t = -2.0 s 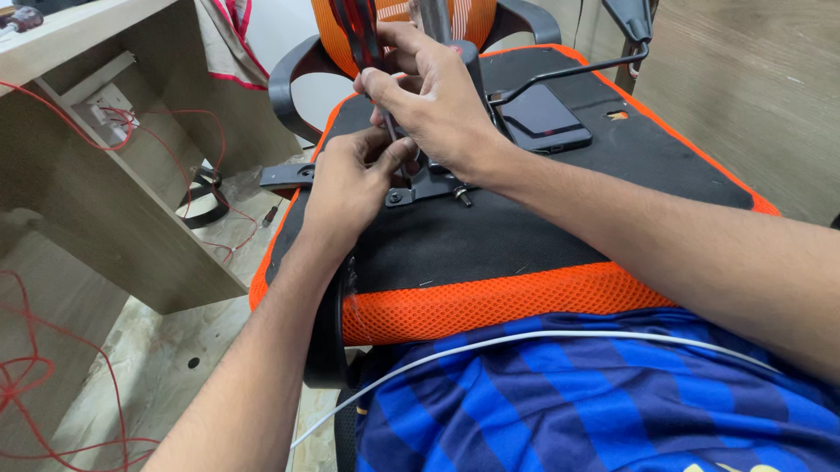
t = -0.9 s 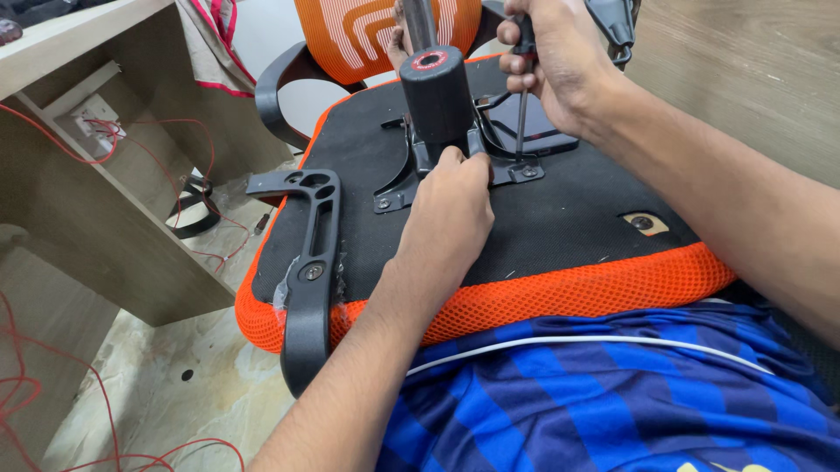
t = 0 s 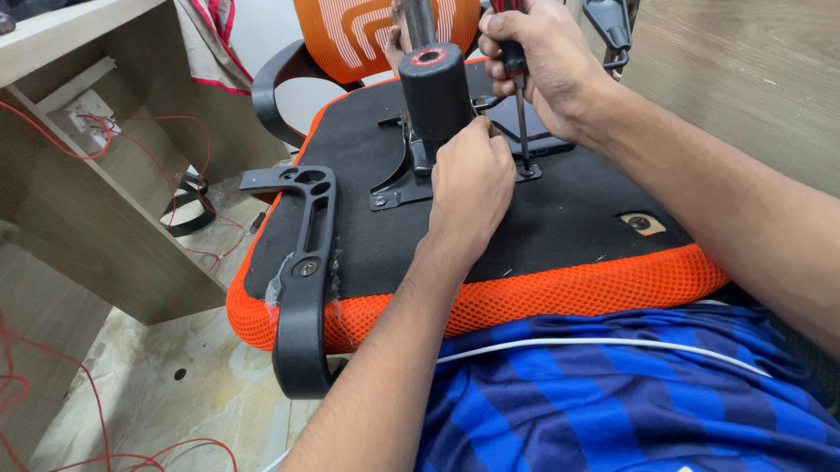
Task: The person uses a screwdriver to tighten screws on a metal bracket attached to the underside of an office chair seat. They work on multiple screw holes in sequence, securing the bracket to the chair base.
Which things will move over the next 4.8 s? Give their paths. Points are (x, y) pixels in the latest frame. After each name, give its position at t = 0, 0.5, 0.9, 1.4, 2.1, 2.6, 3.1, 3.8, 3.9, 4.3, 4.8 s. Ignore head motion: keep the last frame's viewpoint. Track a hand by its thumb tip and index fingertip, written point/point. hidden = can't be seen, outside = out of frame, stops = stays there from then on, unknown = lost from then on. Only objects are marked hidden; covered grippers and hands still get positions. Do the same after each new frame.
left hand: (493, 135)/(497, 146) (523, 154)/(523, 148) (531, 158)/(519, 150) (533, 153)/(523, 149) (532, 151)/(527, 148) (534, 151)/(523, 145) (527, 142)/(526, 139) (533, 151)/(516, 147) (531, 151)/(516, 149) (531, 156)/(521, 154) (530, 154)/(524, 149)
right hand: (492, 21)/(495, 31) (494, 16)/(532, 41) (480, 30)/(510, 56) (482, 16)/(508, 49) (503, 6)/(528, 34) (499, 0)/(501, 27) outside/(504, 28) (499, 16)/(500, 33) (497, 4)/(482, 26) outside/(502, 22) outside/(507, 3)

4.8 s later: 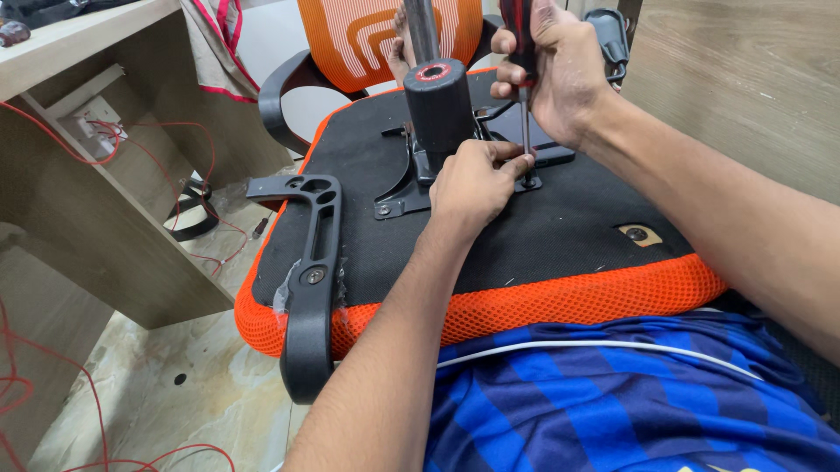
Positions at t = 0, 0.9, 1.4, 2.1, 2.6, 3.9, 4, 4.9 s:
right hand: outside/(510, 11) outside/(513, 14) (516, 29)/(522, 18) (512, 23)/(513, 22) (536, 3)/(522, 38) (532, 22)/(505, 41) (508, 39)/(500, 42) (501, 44)/(491, 48)

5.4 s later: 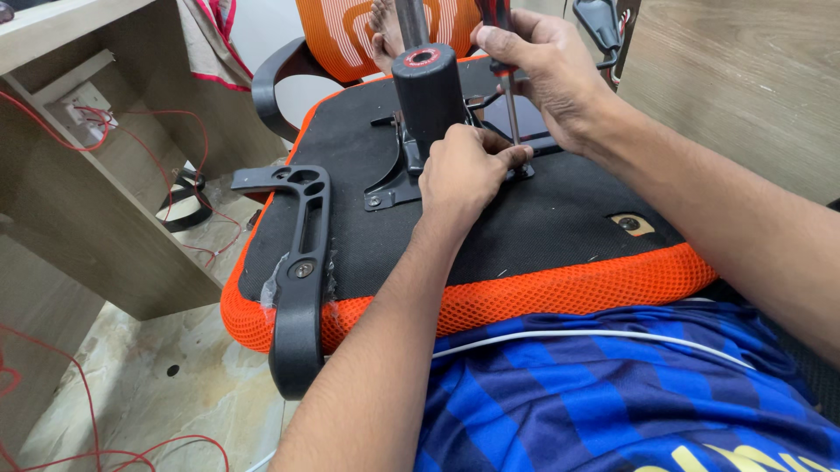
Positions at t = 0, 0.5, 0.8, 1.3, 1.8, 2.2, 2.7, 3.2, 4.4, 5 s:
red and black screwdriver: (504, 68) (519, 64) (507, 64) (513, 64) stops
right hand: (484, 37)/(476, 40) (503, 23)/(497, 24) (511, 19)/(498, 21) (510, 8)/(498, 17) (505, 9)/(498, 15) (510, 9)/(502, 16) (506, 14)/(498, 14) (500, 24)/(494, 13) (504, 29)/(495, 22) (495, 29)/(491, 22)

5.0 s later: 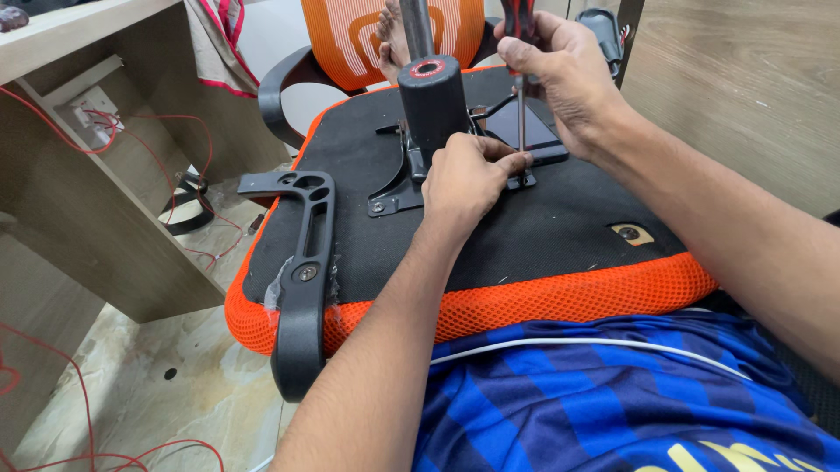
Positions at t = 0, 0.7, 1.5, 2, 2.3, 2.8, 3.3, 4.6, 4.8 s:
red and black screwdriver: (520, 73) (515, 69) (523, 66) (517, 68) (520, 68) (516, 70) (545, 48) (555, 47) (555, 48)
left hand: (527, 160)/(517, 160) (527, 154)/(520, 152) (527, 154)/(514, 154) (527, 150)/(518, 151) (528, 154)/(516, 158) (532, 166)/(521, 161) (542, 160)/(514, 171) (535, 168)/(519, 167) (545, 157)/(513, 167)
right hand: (501, 41)/(497, 35) (523, 32)/(505, 26) (515, 27)/(509, 23) (513, 44)/(514, 21) (498, 53)/(500, 38) (513, 32)/(503, 29) outside/(541, 15) (559, 7)/(553, 17) (560, 18)/(554, 19)

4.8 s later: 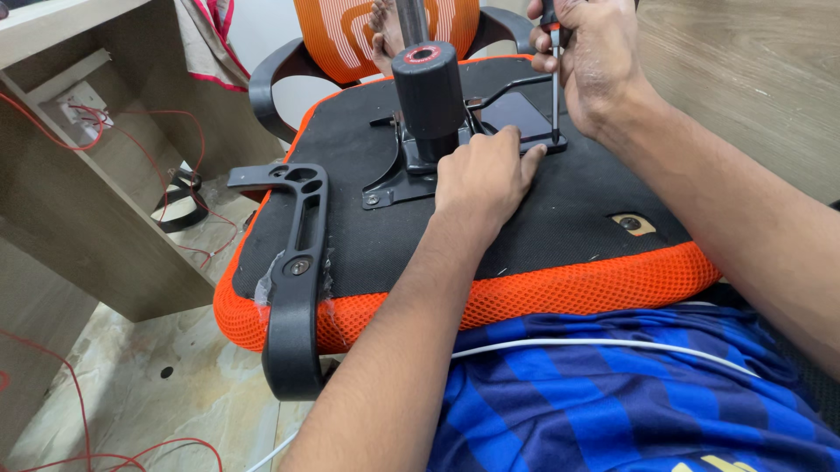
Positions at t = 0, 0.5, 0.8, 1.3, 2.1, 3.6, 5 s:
red and black screwdriver: (554, 34) (571, 27) (570, 30) (572, 31) (570, 37) (564, 44) (554, 40)
left hand: (543, 147)/(510, 157) (531, 161)/(514, 155) (539, 146)/(512, 152) (534, 158)/(515, 140) (540, 154)/(508, 134) (544, 157)/(502, 141) (535, 159)/(503, 164)
right hand: (558, 2)/(552, 4) outside/(583, 2) (583, 4)/(579, 8) outside/(590, 13) outside/(587, 20) outside/(579, 25) outside/(555, 16)

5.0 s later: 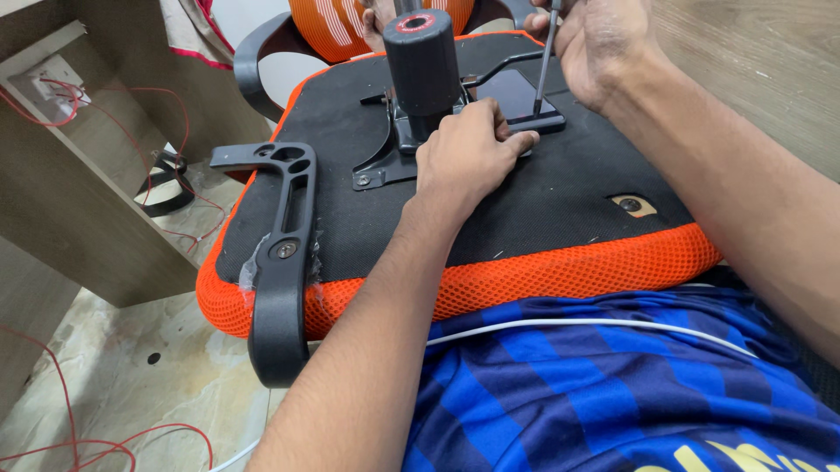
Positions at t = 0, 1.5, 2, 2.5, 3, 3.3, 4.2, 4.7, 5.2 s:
red and black screwdriver: (554, 16) (556, 7) (554, 5) (551, 11) (553, 12) (521, 22) (491, 36) (503, 35) (523, 51)
left hand: (534, 141)/(501, 148) (535, 137)/(509, 135) (526, 144)/(516, 131) (531, 157)/(524, 159) (518, 145)/(539, 144) (480, 89)/(498, 91) (503, 95)/(503, 63) (492, 93)/(511, 46) (502, 97)/(514, 22)
right hand: outside outside outside outside outside outside (509, 78)/(505, 73) (496, 79)/(483, 86) (510, 65)/(507, 60)

